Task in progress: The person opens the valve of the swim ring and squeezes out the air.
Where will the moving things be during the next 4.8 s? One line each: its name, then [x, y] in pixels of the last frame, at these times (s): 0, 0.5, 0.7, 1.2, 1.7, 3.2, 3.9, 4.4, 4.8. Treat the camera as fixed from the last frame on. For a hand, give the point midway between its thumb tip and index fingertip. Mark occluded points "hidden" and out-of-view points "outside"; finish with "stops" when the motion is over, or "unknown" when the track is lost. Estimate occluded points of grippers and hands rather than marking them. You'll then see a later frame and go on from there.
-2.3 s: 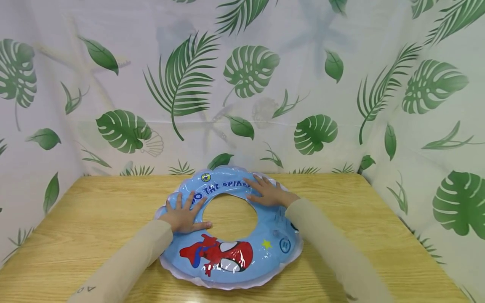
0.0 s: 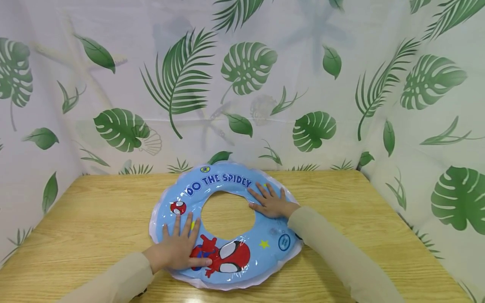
right hand: [256, 192] [257, 190] [257, 188] [240, 220] [238, 245] unknown

